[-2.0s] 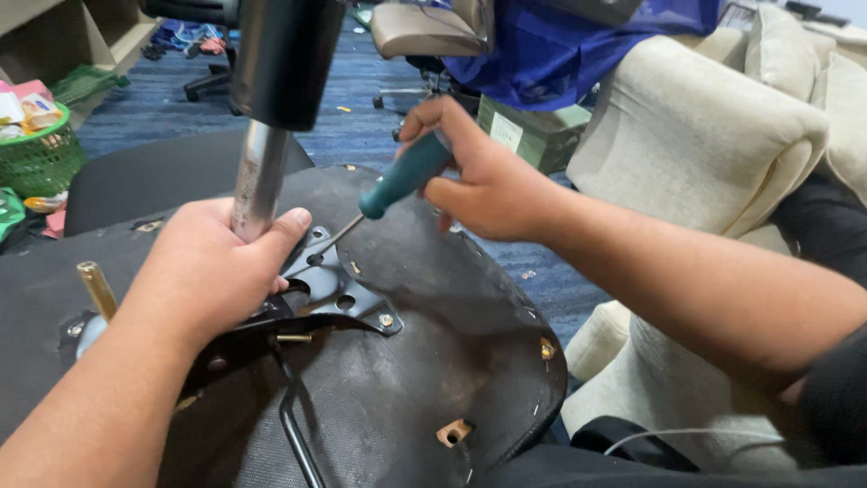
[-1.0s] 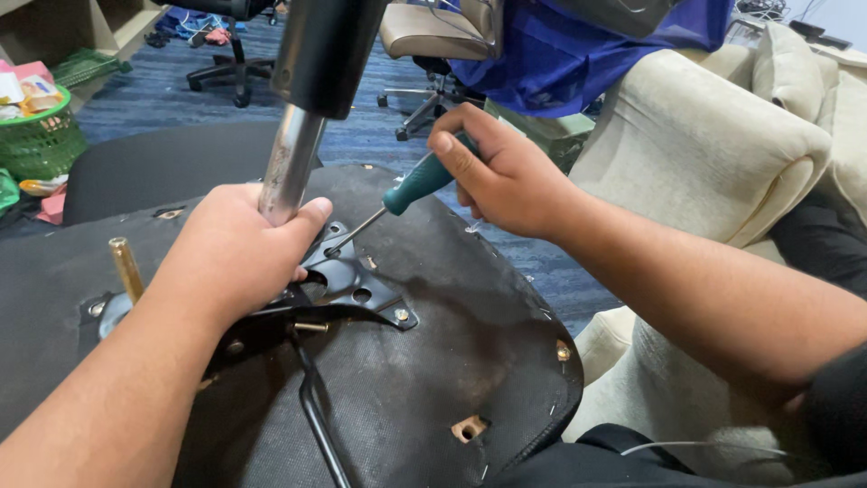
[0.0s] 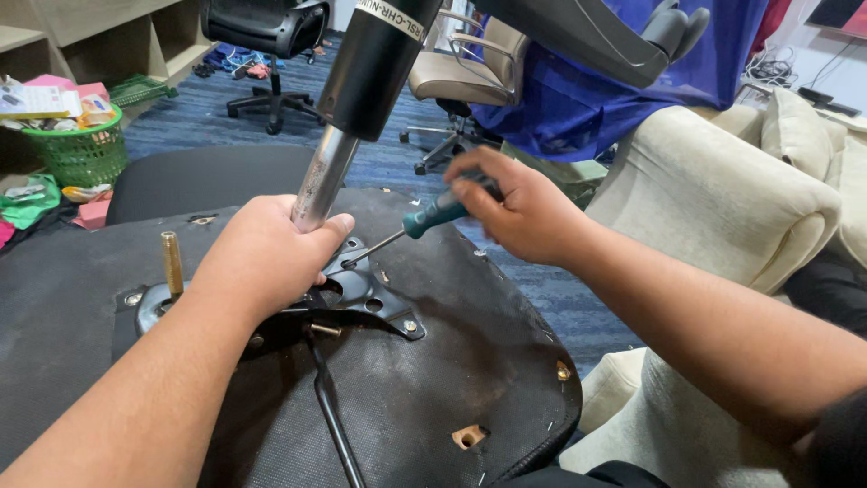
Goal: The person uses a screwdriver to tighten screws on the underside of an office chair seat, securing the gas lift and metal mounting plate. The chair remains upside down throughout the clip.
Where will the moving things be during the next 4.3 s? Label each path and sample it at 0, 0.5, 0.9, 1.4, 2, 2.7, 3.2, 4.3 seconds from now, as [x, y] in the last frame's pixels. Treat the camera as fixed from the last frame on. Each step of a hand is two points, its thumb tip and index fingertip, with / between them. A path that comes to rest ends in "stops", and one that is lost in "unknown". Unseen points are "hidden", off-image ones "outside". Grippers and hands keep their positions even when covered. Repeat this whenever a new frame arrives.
right hand: [465, 198]/[458, 185] [458, 207]/[450, 161] [460, 207]/[449, 162] [455, 210]/[449, 165] [460, 211]/[450, 166] [459, 213]/[452, 180] [461, 211]/[446, 167] [459, 189]/[452, 176]

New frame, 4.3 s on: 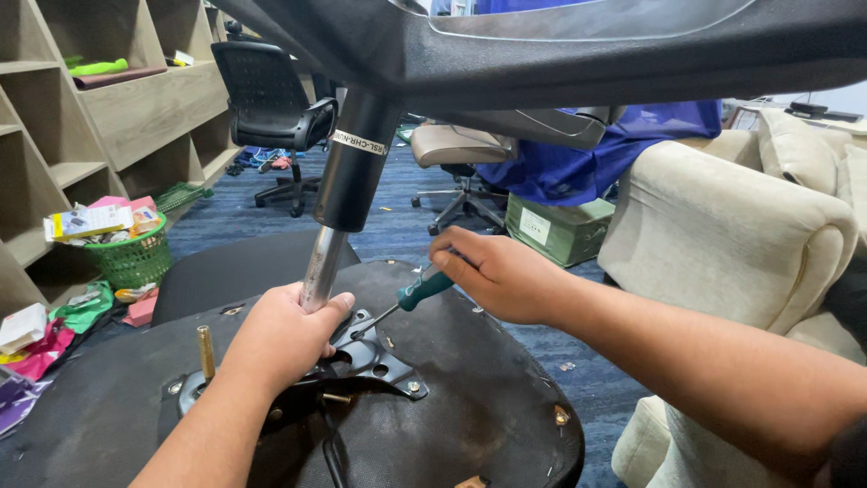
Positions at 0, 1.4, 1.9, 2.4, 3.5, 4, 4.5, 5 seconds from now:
right hand: [438, 261]/[432, 250] [441, 285]/[429, 248] [442, 288]/[431, 251] [436, 263]/[434, 250] [439, 285]/[421, 247] [449, 284]/[431, 244] [437, 251]/[428, 259] [447, 245]/[429, 263]

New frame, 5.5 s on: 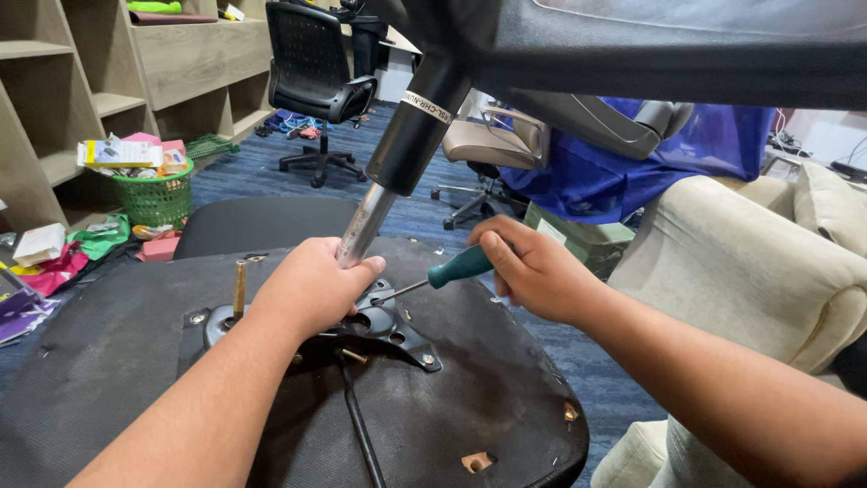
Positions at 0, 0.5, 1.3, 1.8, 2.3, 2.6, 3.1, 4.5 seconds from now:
teal-handled screwdriver: [451, 271] [450, 270] [447, 271] [446, 268] [444, 263] [450, 268] [436, 277] [431, 280]
left hand: [381, 266]/[360, 286] [380, 266]/[360, 285] [382, 266]/[360, 285] [382, 264]/[362, 284] [382, 264]/[360, 282] [382, 263]/[360, 282] [383, 263]/[361, 282] [402, 281]/[399, 233]
right hand: [485, 247]/[472, 240] [483, 260]/[473, 244] [481, 247]/[474, 241] [480, 267]/[469, 232] [471, 270]/[464, 214] [485, 257]/[476, 233] [491, 288]/[457, 248] [474, 266]/[459, 245]

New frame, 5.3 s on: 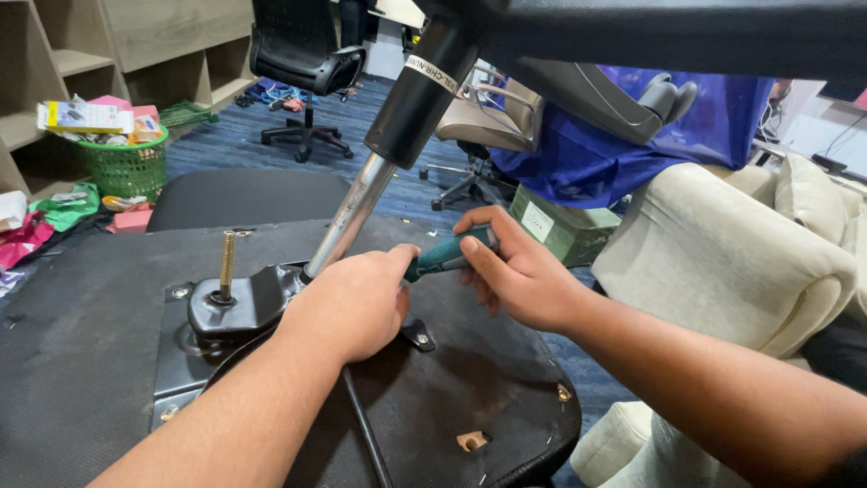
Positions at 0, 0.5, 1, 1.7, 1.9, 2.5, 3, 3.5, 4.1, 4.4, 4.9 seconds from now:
teal-handled screwdriver: [427, 262] [424, 267] [423, 267] [425, 278] [426, 277] [428, 280] [427, 290] [426, 298] [434, 292] stops
left hand: [398, 294]/[407, 254] [400, 296]/[393, 228] [415, 293]/[393, 285] [422, 297]/[414, 281] [424, 297]/[415, 273] [420, 304]/[418, 281] [425, 314]/[418, 292] [428, 321]/[415, 304] [430, 318]/[419, 302] stops
right hand: [468, 246]/[459, 233] [466, 250]/[457, 239] [462, 233]/[454, 235] [468, 242]/[453, 245] [491, 266]/[481, 238] [480, 234]/[455, 253] [462, 256]/[450, 269] [472, 281]/[456, 277] [475, 314]/[447, 260] [474, 294]/[452, 272] [482, 305]/[457, 266]

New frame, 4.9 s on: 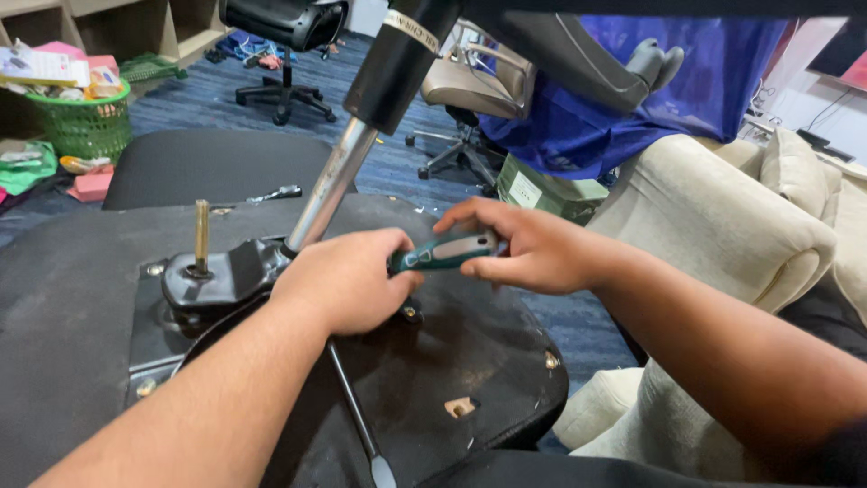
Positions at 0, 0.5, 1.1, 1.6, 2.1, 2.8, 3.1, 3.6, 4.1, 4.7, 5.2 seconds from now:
right hand: [470, 270]/[445, 231] [469, 274]/[441, 226] [468, 253]/[443, 234] [452, 244]/[430, 244] [460, 252]/[438, 243] [466, 277]/[438, 222] [460, 253]/[441, 250] [454, 244]/[434, 244] [452, 259]/[433, 250] [448, 282]/[426, 236] [463, 283]/[433, 230]

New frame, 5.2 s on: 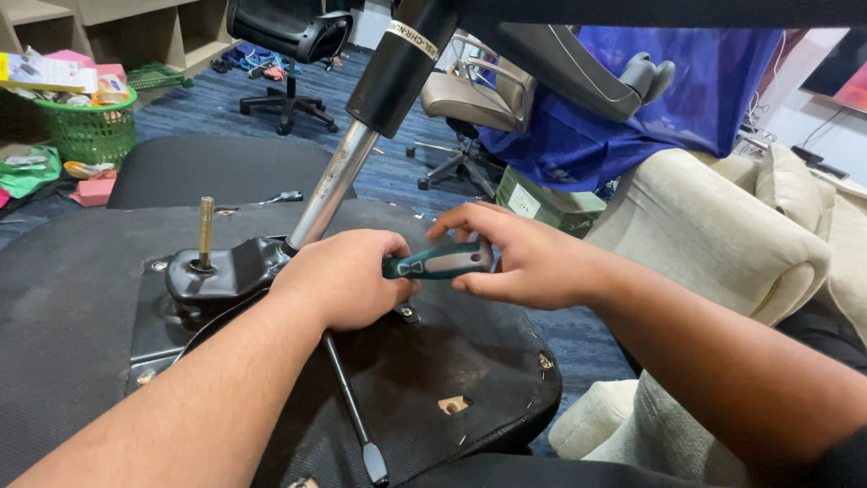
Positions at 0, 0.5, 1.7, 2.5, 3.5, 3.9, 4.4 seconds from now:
left hand: [412, 292]/[403, 268] [412, 299]/[404, 276] [410, 295]/[398, 287] [417, 299]/[404, 284] [427, 292]/[403, 287] [431, 287]/[407, 280] [431, 288]/[409, 280]
right hand: [460, 287]/[433, 235] [458, 299]/[431, 222] [452, 263]/[433, 263] [449, 303]/[428, 239] [449, 306]/[428, 238] [452, 276]/[436, 242] [465, 276]/[435, 243]

